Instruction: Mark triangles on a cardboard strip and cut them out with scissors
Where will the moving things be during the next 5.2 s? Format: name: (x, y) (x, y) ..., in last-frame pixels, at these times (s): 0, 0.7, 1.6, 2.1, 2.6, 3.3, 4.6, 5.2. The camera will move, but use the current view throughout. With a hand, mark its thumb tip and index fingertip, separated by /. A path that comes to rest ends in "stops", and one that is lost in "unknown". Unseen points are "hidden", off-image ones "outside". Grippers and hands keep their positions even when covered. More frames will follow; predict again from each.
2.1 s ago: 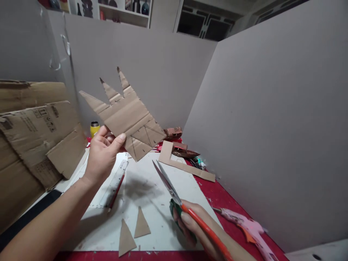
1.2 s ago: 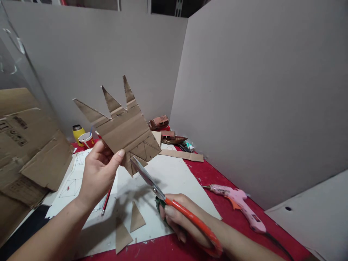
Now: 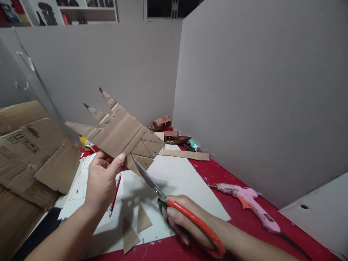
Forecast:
spiked cardboard piece: (124, 136) (127, 143) (124, 144) (126, 147) (126, 146) (126, 147) (126, 147) (124, 146)
orange and green scissors: (163, 196) (167, 197) (166, 201) (166, 199) (170, 202) (170, 202) (169, 200) (169, 199)
left hand: (126, 153)/(119, 151) (134, 159)/(129, 156) (130, 160)/(131, 155) (134, 162)/(134, 159) (135, 164)/(135, 162) (135, 164)/(137, 162) (133, 161)/(138, 160) (131, 161)/(130, 150)
right hand: (167, 208)/(169, 223) (169, 212)/(175, 220) (168, 221)/(178, 226) (162, 220)/(173, 222) (165, 220)/(177, 223) (165, 219)/(178, 220) (164, 216)/(175, 218) (165, 215)/(178, 218)

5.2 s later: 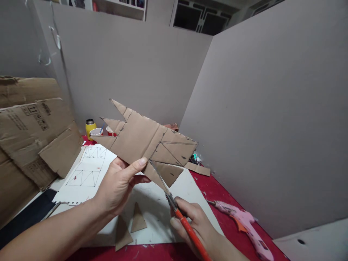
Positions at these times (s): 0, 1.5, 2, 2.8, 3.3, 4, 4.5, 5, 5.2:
spiked cardboard piece: (141, 141) (144, 144) (143, 145) (143, 143) (149, 147) (145, 143) (111, 114) (133, 132) (134, 134)
orange and green scissors: (172, 203) (176, 203) (175, 203) (179, 207) (181, 209) (175, 198) (169, 188) (181, 203) (175, 198)
left hand: (148, 157)/(145, 146) (148, 159)/(148, 162) (153, 162)/(148, 168) (154, 163)/(133, 184) (150, 164)/(150, 163) (146, 158)/(146, 160) (118, 133)/(115, 135) (137, 152)/(134, 155) (137, 152)/(138, 144)
right hand: (166, 218)/(178, 223) (170, 217)/(182, 219) (169, 221)/(179, 218) (169, 215)/(183, 218) (169, 209)/(185, 216) (170, 212)/(182, 208) (165, 200)/(178, 200) (179, 226)/(183, 217) (171, 216)/(184, 216)

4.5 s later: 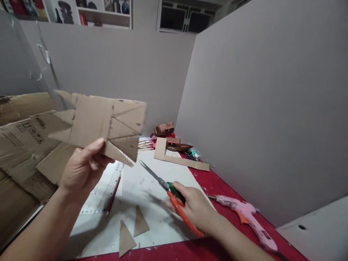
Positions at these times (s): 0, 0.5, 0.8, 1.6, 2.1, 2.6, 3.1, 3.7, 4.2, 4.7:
spiked cardboard piece: (99, 123) (125, 138) (126, 140) (151, 151) (146, 143) (149, 144) stops
orange and green scissors: (167, 188) (179, 203) (173, 198) (168, 198) (165, 198) (167, 199) (168, 201) (171, 204) stops
left hand: (108, 140)/(105, 143) (129, 156)/(128, 160) (129, 156)/(131, 148) (140, 164)/(141, 154) (143, 161)/(139, 155) (148, 164)/(143, 158) (148, 165)/(144, 157) (148, 169)/(148, 155) (152, 174)/(152, 158) (148, 171)/(149, 161)
right hand: (164, 201)/(177, 200) (177, 225)/(181, 217) (170, 217)/(183, 215) (171, 207)/(178, 222) (167, 204)/(167, 221) (168, 208)/(169, 224) (170, 212)/(170, 226) (172, 221)/(175, 232) (174, 220)/(176, 231) (175, 224)/(175, 233)

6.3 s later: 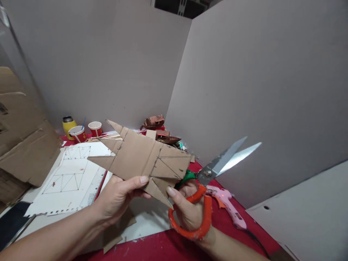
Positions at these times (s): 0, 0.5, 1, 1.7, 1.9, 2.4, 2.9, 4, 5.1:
spiked cardboard piece: (141, 157) (107, 132) (113, 132) (123, 137) (123, 136) (123, 137) (123, 142) (126, 144) (129, 149)
orange and green scissors: (202, 181) (165, 196) (157, 195) (156, 196) (156, 196) (157, 197) (161, 200) (165, 201) (169, 199)
left hand: (153, 177)/(150, 184) (120, 150)/(116, 155) (121, 153)/(115, 159) (129, 157)/(123, 167) (130, 157)/(129, 158) (130, 157)/(133, 157) (130, 163)/(112, 186) (129, 166)/(120, 177) (131, 168)/(128, 167)
right hand: (165, 185)/(160, 179) (159, 213)/(167, 212) (150, 208)/(165, 211) (150, 209)/(163, 213) (150, 211)/(160, 214) (149, 216)/(164, 214) (149, 214)/(164, 211) (150, 216)/(168, 210) (155, 200)/(162, 199)

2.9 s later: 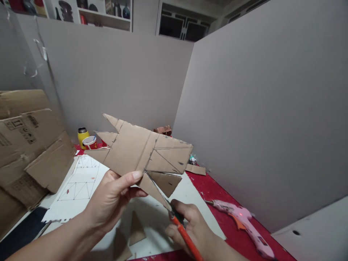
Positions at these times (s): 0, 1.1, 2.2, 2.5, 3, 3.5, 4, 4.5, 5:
spiked cardboard piece: (137, 152) (140, 154) (142, 159) (122, 143) (143, 157) (157, 171) (158, 173) (124, 139) (134, 145)
orange and green scissors: (172, 213) (176, 214) (180, 213) (164, 196) (203, 191) (203, 191) (203, 191) (203, 191) (161, 196)
small cardboard triangle: hidden hidden hidden hidden hidden hidden (167, 208) (146, 217) (148, 227)
left hand: (144, 172)/(128, 193) (143, 175)/(134, 185) (144, 177)/(141, 176) (129, 161)/(126, 167) (151, 172)/(148, 177) (164, 187)/(156, 188) (163, 186)/(155, 183) (132, 151)/(122, 159) (138, 161)/(127, 172)
right hand: (161, 228)/(176, 225) (162, 230)/(180, 225) (166, 213)/(173, 213) (164, 204)/(171, 206) (173, 192)/(164, 195) (170, 197)/(162, 197) (169, 201)/(172, 215) (153, 229)/(146, 199) (176, 208)/(167, 202)

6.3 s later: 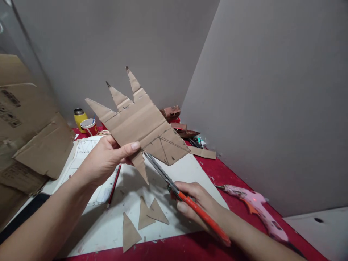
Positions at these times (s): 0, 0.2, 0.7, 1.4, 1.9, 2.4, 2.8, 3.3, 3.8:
spiked cardboard piece: (140, 126) (141, 127) (144, 129) (143, 129) (144, 131) (146, 133) (145, 135) (138, 130) (140, 129)
orange and green scissors: (176, 191) (177, 191) (179, 190) (180, 192) (182, 196) (181, 198) (182, 201) stops
left hand: (141, 144)/(134, 149) (142, 145)/(129, 157) (144, 145)/(132, 156) (143, 148)/(130, 160) (142, 150)/(132, 159) (144, 152)/(137, 158) (143, 155)/(134, 164) (138, 151)/(130, 162) (138, 149)/(132, 154)
right hand: (174, 203)/(184, 208) (175, 204)/(187, 209) (177, 203)/(191, 209) (179, 205)/(193, 212) (181, 210)/(197, 217) (182, 212)/(192, 218) (183, 215)/(196, 223) (183, 216)/(191, 221) (181, 215)/(190, 221)

